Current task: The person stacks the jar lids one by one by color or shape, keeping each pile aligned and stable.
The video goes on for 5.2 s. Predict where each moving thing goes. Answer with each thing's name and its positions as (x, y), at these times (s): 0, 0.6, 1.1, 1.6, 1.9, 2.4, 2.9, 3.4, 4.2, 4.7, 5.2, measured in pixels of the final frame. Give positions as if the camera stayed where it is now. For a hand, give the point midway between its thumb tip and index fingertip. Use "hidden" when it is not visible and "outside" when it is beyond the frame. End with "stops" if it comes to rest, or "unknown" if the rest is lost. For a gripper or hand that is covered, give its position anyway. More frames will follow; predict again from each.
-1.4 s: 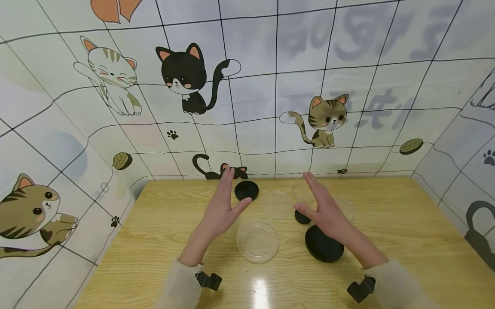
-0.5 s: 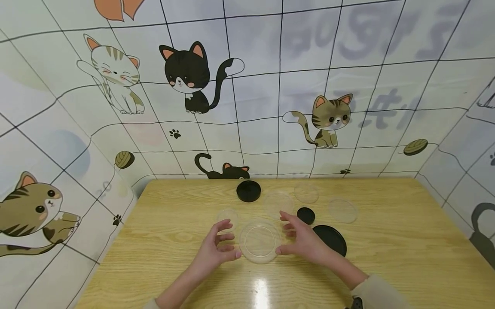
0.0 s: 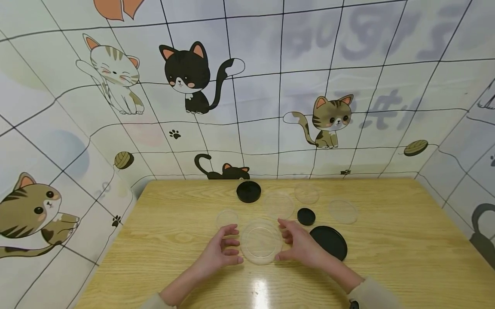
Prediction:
largest clear plastic lid: (261, 241) (261, 247) (257, 253) (255, 257) stops
left hand: (243, 241) (244, 247) (241, 254) (239, 258) (239, 258) (240, 257) (241, 241) (255, 207) (264, 204) (266, 207) (267, 208)
right hand: (279, 238) (280, 247) (276, 253) (274, 258) (274, 258) (275, 257) (276, 243) (285, 207) (293, 202) (292, 205) (291, 205)

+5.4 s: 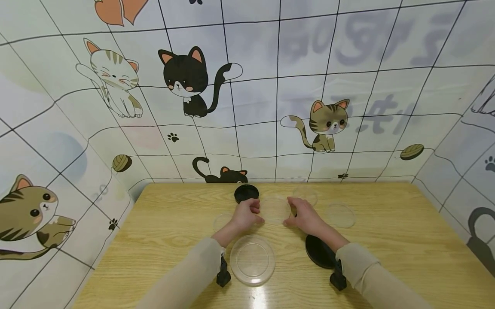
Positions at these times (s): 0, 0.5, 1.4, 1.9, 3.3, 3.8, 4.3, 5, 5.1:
large clear plastic lid: (275, 209) (275, 208) (260, 232) (251, 253) (248, 256) stops
left hand: (265, 212) (265, 210) (251, 236) (241, 256) (239, 260) (239, 240) (259, 219) (281, 202) (284, 199)
right hand: (289, 210) (289, 208) (277, 231) (267, 250) (263, 255) (273, 237) (300, 212) (318, 194) (318, 194)

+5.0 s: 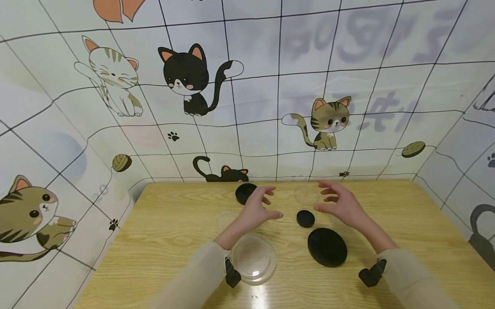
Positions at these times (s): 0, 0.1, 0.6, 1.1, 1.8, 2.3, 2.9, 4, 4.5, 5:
medium clear plastic lid: (343, 213) (343, 213) (343, 213) (343, 213) (343, 213) (343, 213) (344, 211) (301, 215) (278, 224) (253, 244)
left hand: (283, 201) (285, 198) (293, 191) (305, 195) (332, 205) (335, 207) (337, 211) (294, 217) (271, 228) (250, 246)
right hand: (320, 193) (320, 192) (321, 189) (327, 190) (354, 205) (354, 212) (355, 214) (314, 217) (292, 225) (270, 243)

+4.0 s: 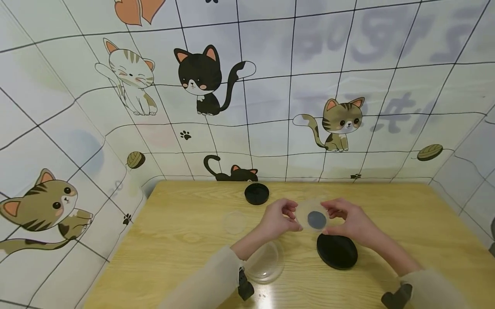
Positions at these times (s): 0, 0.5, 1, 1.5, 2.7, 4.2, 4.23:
medium clear plastic lid: (312, 215) (290, 224) (265, 243) (257, 252) (255, 253) hidden hidden
left hand: (303, 218) (280, 228) (259, 244) (250, 255) (250, 255) (307, 191) (307, 191)
right hand: (324, 218) (302, 226) (279, 242) (270, 252) (268, 253) (329, 191) (329, 192)

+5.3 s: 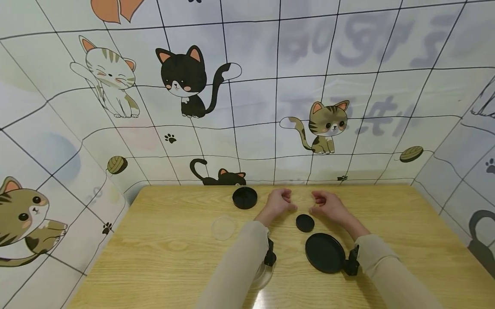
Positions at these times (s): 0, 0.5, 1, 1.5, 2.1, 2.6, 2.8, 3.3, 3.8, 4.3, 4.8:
small clear plastic lid: (303, 200) (303, 198) (293, 195) (273, 214) (247, 248) (242, 256) stops
left hand: (298, 200) (298, 198) (287, 194) (265, 215) (241, 249) (237, 257) (237, 260) (238, 261) (238, 261) (238, 263) (226, 243)
right hand: (314, 201) (314, 198) (306, 195) (287, 213) (262, 247) (257, 256) (256, 257) (257, 259) (257, 260) (256, 261) (250, 235)

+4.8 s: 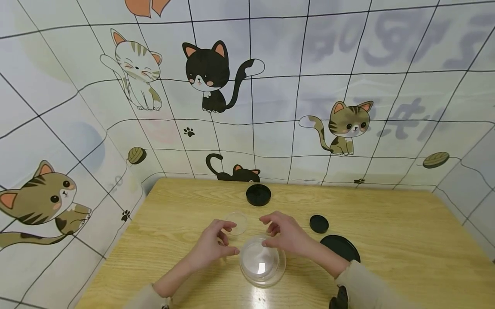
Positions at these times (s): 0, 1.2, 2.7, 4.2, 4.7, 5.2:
smallest clear plastic lid: (237, 222) (236, 222) (254, 244) (256, 255) stops
left hand: (240, 238) (229, 225) (247, 247) (251, 259) (254, 251) (291, 242)
right hand: (264, 233) (249, 224) (267, 244) (269, 257) (278, 250) (309, 233)

